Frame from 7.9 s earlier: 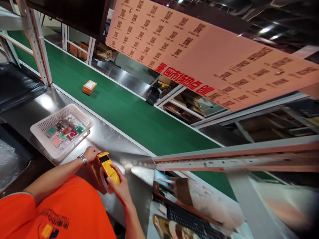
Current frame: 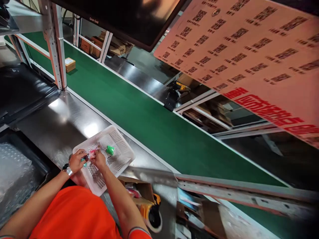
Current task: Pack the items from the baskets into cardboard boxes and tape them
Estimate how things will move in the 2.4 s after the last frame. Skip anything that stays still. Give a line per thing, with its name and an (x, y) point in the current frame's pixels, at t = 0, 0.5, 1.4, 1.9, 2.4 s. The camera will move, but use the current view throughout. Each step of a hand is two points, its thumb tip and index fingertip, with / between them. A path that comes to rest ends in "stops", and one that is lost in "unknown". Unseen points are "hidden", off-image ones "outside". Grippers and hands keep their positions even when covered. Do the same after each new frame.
bright green packaged item: (110, 150) (118, 161) (137, 188) (138, 190) hidden
bunch of small colorful packets: (87, 158) (85, 157) (135, 197) (135, 196) hidden
left hand: (85, 160)/(89, 156) (85, 159)/(89, 156) (130, 192)/(141, 186) (125, 196)/(126, 197) unknown

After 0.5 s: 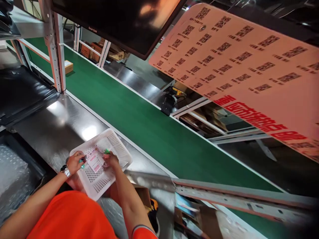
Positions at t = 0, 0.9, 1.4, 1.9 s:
small brown cardboard carton: (140, 198) (136, 198) (133, 198) (133, 195)
bright green packaged item: (116, 165) (134, 192) (135, 194) hidden
bunch of small colorful packets: (82, 161) (132, 201) (131, 201) hidden
left hand: (82, 162)/(86, 159) (126, 196)/(137, 190) (121, 201)/(122, 202) unknown

